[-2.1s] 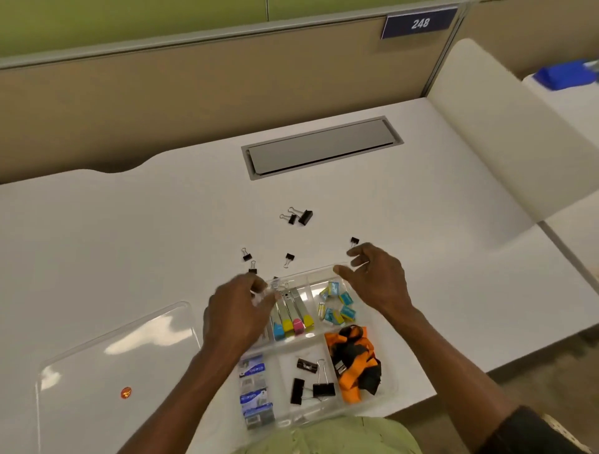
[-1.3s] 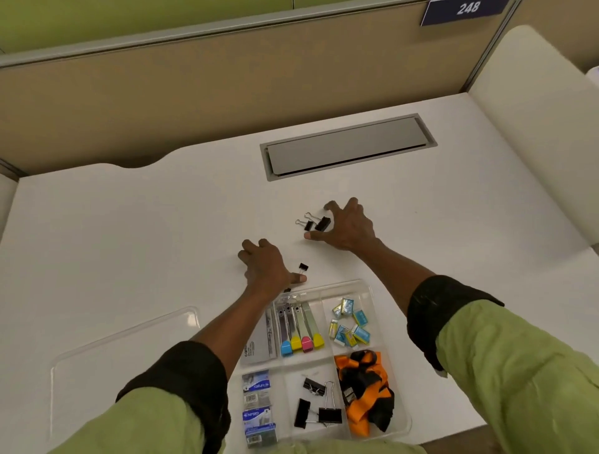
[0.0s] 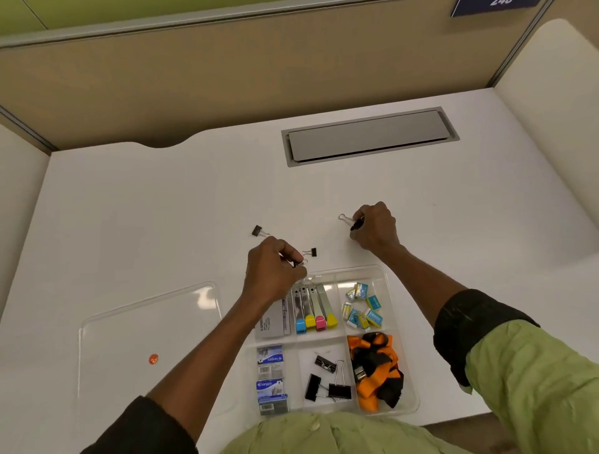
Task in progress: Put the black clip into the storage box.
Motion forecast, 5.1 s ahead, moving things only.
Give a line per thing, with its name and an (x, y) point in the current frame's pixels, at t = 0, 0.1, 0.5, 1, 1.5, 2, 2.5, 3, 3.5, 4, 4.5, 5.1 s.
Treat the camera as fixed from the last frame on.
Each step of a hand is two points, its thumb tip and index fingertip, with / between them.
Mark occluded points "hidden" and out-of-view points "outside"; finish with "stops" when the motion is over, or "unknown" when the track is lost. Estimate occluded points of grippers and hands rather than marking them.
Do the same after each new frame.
large black binder clip: (357, 223) (357, 224) (357, 228) (340, 306) (332, 339) (326, 370) stops
small black binder clip: (292, 261) (301, 281) (310, 312) (323, 353) stops
small black binder clip: (390, 246) (390, 246) (390, 246) (390, 246) (390, 246) (390, 246) (390, 246) (390, 246) (390, 246) (390, 246) (289, 251) (296, 258)
left hand: (303, 269)/(298, 260) (315, 294)/(310, 284) (329, 346)/(315, 337) (248, 336)/(238, 340) (245, 339)/(239, 348) (240, 347)/(239, 348) (241, 345)/(236, 346) (242, 343)/(237, 346) (240, 344)/(236, 346) (241, 341)/(238, 346) stops
right hand: (355, 233)/(357, 223) (357, 233)/(360, 222) (358, 238)/(358, 227) (342, 321)/(335, 297) (322, 391)/(316, 388) (271, 269)/(302, 252) (289, 260)/(287, 260) (292, 256)/(293, 248) (318, 347)/(306, 343) (292, 266)/(299, 245) (288, 269)/(285, 260) (323, 303)/(316, 297)

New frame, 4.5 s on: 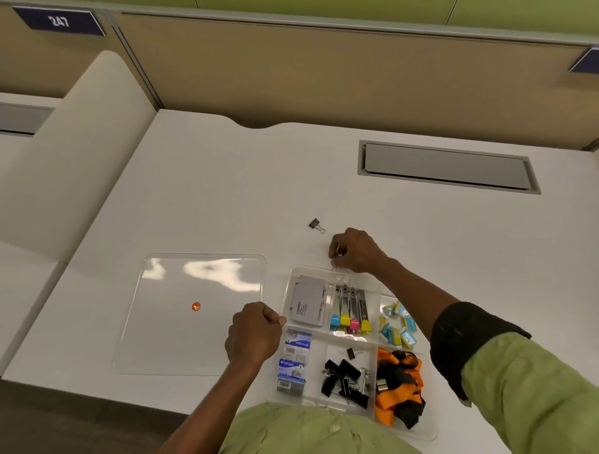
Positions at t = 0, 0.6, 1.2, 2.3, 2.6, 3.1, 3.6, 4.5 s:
small black binder clip: (314, 224) (314, 224) (314, 224) (314, 224) (314, 224) (314, 224) (331, 234) hidden
small black binder clip: (365, 261) (365, 261) (365, 261) (357, 258) (359, 352) (331, 346) stops
small black binder clip: (341, 250) (353, 255) (353, 255) (365, 253) hidden hidden hidden hidden
right hand: (335, 266)/(335, 257) (371, 303)/(367, 295) (343, 262)/(360, 249) (354, 267)/(357, 261) (354, 367)/(349, 354) (321, 237)/(320, 212) (334, 238)/(331, 236) (326, 386)/(326, 378)

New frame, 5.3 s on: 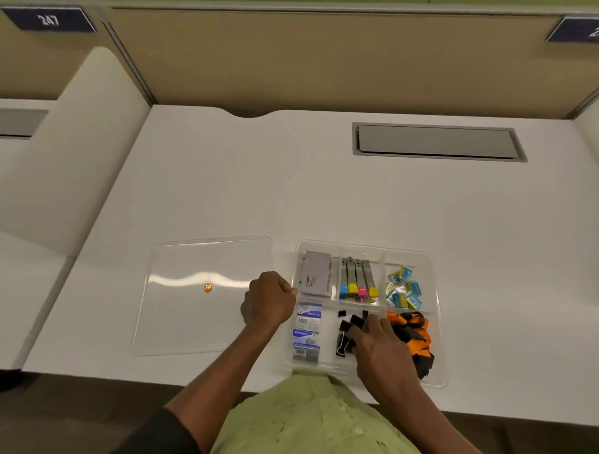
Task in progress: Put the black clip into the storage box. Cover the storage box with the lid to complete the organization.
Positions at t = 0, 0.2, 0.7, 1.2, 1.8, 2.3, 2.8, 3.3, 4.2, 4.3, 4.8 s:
clear plastic lid: (207, 292) (207, 292) (207, 292) (208, 289) (199, 275) (322, 287) (363, 307) (364, 305) stops
left hand: (293, 287)/(288, 291) (296, 286)/(284, 295) (199, 285)/(186, 292) (187, 296)/(140, 297) (182, 277)/(131, 286) (289, 295)/(249, 270) (336, 326)/(294, 291) (350, 313)/(287, 256) (354, 298)/(316, 241) (353, 296)/(315, 241) (346, 331)/(307, 274)
right hand: (363, 369)/(352, 343) (353, 365)/(345, 346) (244, 320)/(251, 292) (224, 317)/(256, 274) (208, 285)/(252, 247) (350, 320)/(391, 283) (399, 349)/(429, 313) (397, 317)/(426, 285) (373, 298)/(409, 256) (372, 297)/(408, 255) (379, 352)/(412, 306)

